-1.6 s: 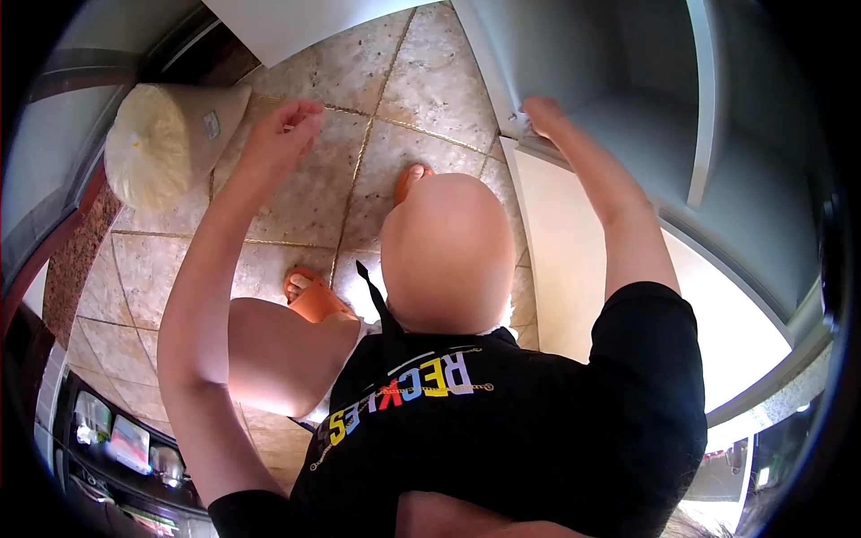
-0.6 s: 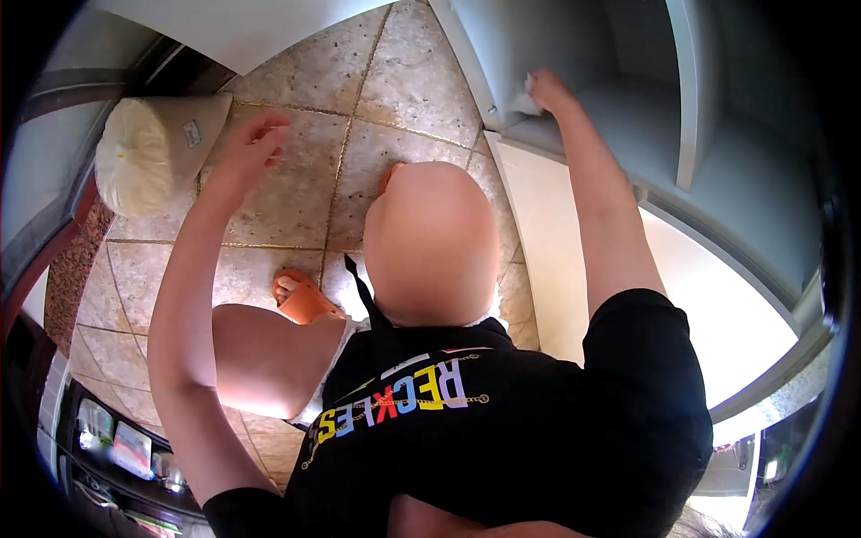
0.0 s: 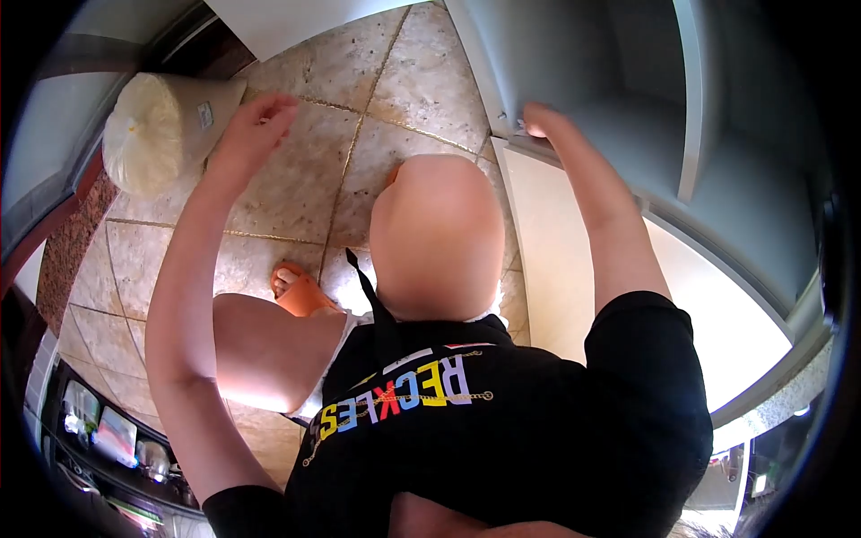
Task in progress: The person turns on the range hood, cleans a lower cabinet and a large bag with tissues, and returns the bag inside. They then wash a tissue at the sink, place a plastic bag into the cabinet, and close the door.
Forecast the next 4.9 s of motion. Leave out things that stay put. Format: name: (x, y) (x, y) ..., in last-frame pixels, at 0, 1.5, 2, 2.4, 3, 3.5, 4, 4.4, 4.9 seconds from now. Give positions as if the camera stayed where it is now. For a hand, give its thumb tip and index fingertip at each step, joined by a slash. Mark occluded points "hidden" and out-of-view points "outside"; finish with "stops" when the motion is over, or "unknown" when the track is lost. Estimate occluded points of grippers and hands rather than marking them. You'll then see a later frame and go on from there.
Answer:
white tissue: (521, 125) (560, 43) (534, 21) (601, 91) outside (401, 80) (372, 86) (336, 128) (593, 1)
white cabinet door: (296, 19) outside outside outside outside hidden hidden hidden hidden
left hand: (292, 111)/(296, 107) outside outside (252, 0)/outside outside outside (300, 97)/(304, 91) (330, 129)/(309, 130) (237, 66)/(212, 41)
right hand: (528, 124)/(526, 123) (543, 46)/(553, 46) (535, 40)/(541, 31) (573, 77)/(590, 80) outside (409, 77)/(398, 61) (396, 68)/(363, 64) (325, 116)/(311, 112) outside

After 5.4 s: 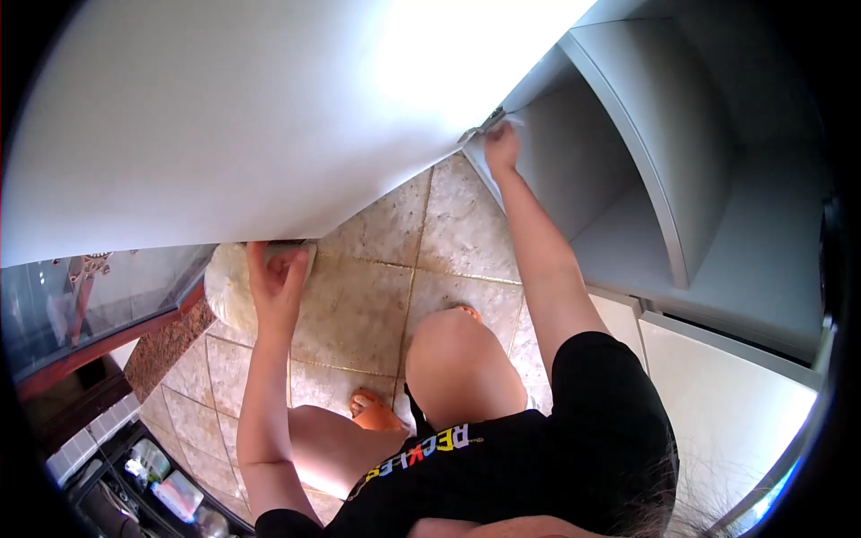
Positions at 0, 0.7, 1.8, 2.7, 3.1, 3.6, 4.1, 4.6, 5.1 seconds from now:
white tissue: (510, 128) (411, 276) (357, 305) (410, 345) (472, 333) (506, 259) (520, 201) (522, 197) (542, 175)
large clear bag of rice: (242, 285) (242, 285) (251, 297) (358, 309) (436, 268) (555, 181) (561, 160) (551, 145) (559, 129)
left hand: (302, 256)/(267, 225) (238, 266)/(227, 249) (245, 306)/(240, 310) (367, 340)/(357, 344) (462, 310)/(452, 312) (579, 185)/(570, 189) (586, 131)/(577, 127) (494, 175)/(494, 169) (520, 148)/(522, 152)
right hand: (496, 127)/(498, 123) (413, 264)/(412, 269) (355, 295)/(344, 294) (406, 333)/(396, 327) (473, 322)/(455, 290) (523, 248)/(510, 228) (546, 192)/(536, 184) (547, 184)/(535, 177) (568, 166)/(555, 159)

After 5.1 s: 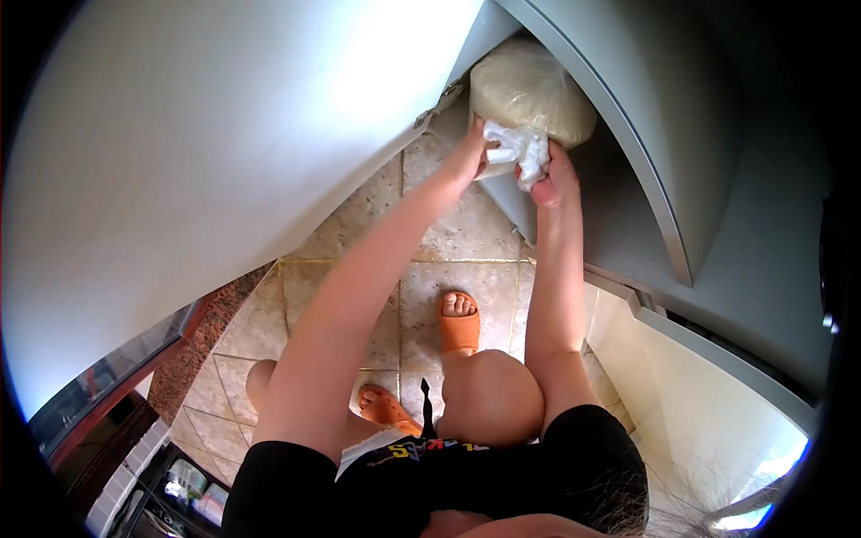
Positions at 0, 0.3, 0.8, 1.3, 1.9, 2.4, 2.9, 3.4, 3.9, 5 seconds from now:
white tissue: (518, 151) (533, 135) (575, 167) (593, 161) (427, 276) (530, 241) (439, 294) (256, 362) (271, 357) outside
white cabinet door: (209, 148) (209, 148) (209, 148) (209, 148) (209, 148) (209, 148) (209, 148) (241, 82) (217, 84) hidden
left hand: (485, 125)/(492, 126) (480, 137)/(473, 117) (364, 282)/(367, 274) (311, 324)/(317, 314) (257, 309)/(250, 289) (275, 310)/(276, 292) (250, 313)/(250, 295) (161, 334)/(120, 303) (155, 297)/(144, 279) unknown
right hand: (546, 136)/(530, 131) (557, 126)/(543, 118) (584, 166)/(588, 160) (568, 158)/(578, 149) (438, 276)/(431, 267) (532, 244)/(533, 239) (458, 299)/(441, 289) (271, 373)/(249, 345) (287, 357)/(267, 339) (571, 41)/(558, 14)

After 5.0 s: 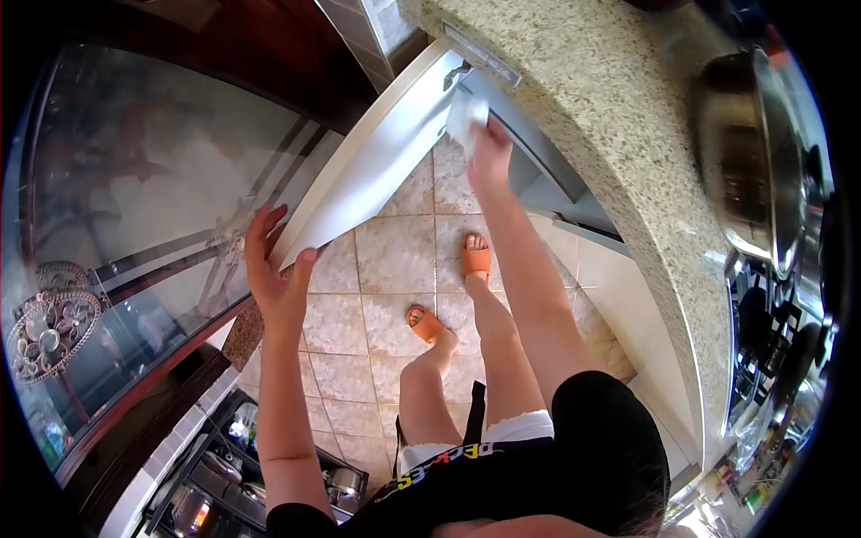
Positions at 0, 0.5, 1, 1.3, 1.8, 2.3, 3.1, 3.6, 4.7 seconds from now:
white tissue: (467, 118) (422, 163) (421, 225) (413, 181) (366, 163) (443, 81) (297, 185) (508, 335) outside
white cabinet door: (377, 155) (377, 149) (362, 161) (362, 157) (371, 145) (374, 150) (385, 154) (389, 152) (503, 119)
left hand: (307, 242)/(270, 211) (308, 220)/(295, 209) (298, 215)/(282, 207) (297, 213)/(279, 207) (301, 213)/(280, 209) (297, 219)/(279, 214) (239, 237)/(246, 205) (306, 239)/(295, 217) (494, 399)/(493, 383)
right hand: (470, 131)/(468, 123) (421, 159)/(420, 157) (440, 221)/(419, 202) (432, 180)/(421, 162) (363, 176)/(363, 173) (451, 72)/(447, 77) (343, 225)/(295, 191) (518, 332)/(497, 317) outside

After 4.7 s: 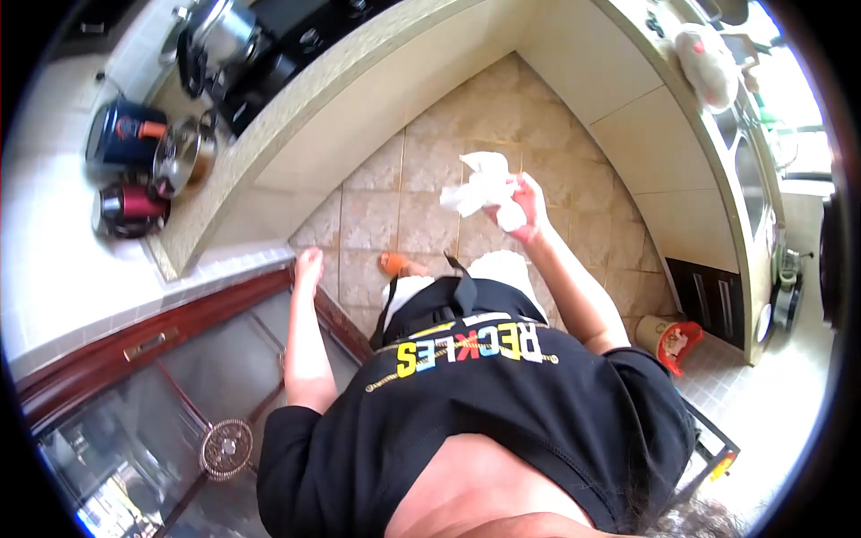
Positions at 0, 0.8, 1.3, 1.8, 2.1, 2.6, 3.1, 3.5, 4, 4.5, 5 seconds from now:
white tissue: (484, 190) (660, 251) (716, 239) (760, 239) (765, 215) (767, 191) (763, 165) (764, 174) (766, 168) (755, 168) (751, 171)
chrome faucet lever: hidden (751, 110) (751, 110) (751, 110) (751, 110) (750, 108) (763, 116) (768, 119) (768, 119) (759, 112) (757, 113)
left hand: (322, 251)/(322, 249) (571, 172)/(565, 171) (704, 154)/(701, 151) (760, 153)/(759, 149) (759, 128)/(762, 117) (756, 102)/(754, 97) (760, 131)/(756, 118) (769, 167)/(768, 167) (770, 164)/(767, 161) (759, 117)/(751, 103) (764, 112)/(758, 99)
right hand: (519, 179)/(500, 176) (672, 256)/(666, 247) (721, 248)/(721, 242) (764, 245)/(762, 237) (770, 220)/(767, 214) (772, 193)/(768, 188) (766, 163)/(765, 160) (765, 177)/(761, 172) (765, 164)/(763, 157) (758, 164)/(754, 162) (753, 170)/(751, 166)

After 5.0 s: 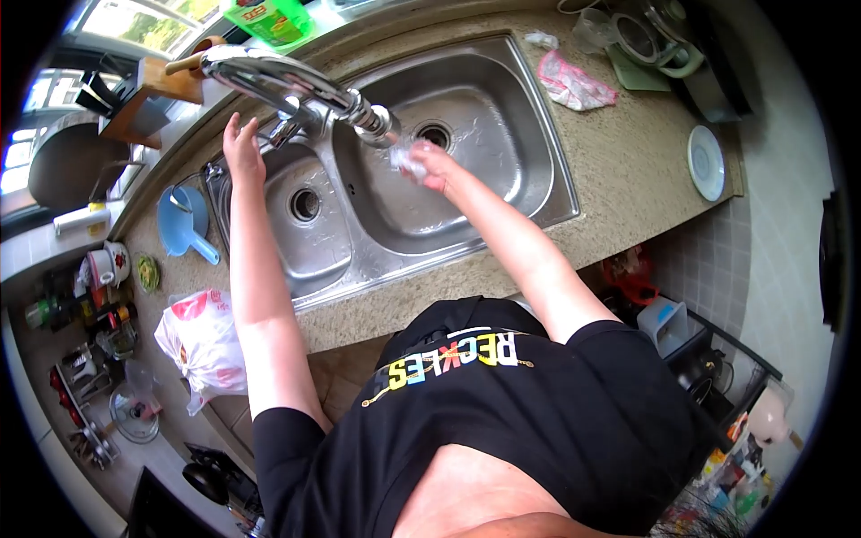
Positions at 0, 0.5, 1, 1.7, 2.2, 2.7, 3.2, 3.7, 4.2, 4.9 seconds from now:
white tissue: (408, 160) (467, 203) (587, 158) (587, 175) (587, 175) (587, 175) (587, 175) hidden hidden hidden
white plastic bag with red print: (204, 346) (204, 346) (204, 346) (218, 348) (228, 334) (332, 248) (358, 309) (367, 375) (393, 434) (451, 510)
left hand: (255, 121)/(238, 115) (342, 188)/(321, 175) (359, 258)/(333, 237) (224, 364)/(193, 403) (228, 392)/(204, 391) (257, 345)/(234, 322) (258, 350)/(268, 320) (298, 396)/(348, 395) (342, 428)/(395, 468) (435, 522)/(463, 532)
right hand: (406, 152)/(400, 145) (463, 178)/(461, 187) (574, 163)/(591, 132) (469, 243)/(460, 227) (432, 280)/(423, 251) (407, 336)/(416, 321) (296, 368)/(351, 365) (292, 393)/(335, 387) (328, 415)/(359, 413) (401, 519)/(418, 509)

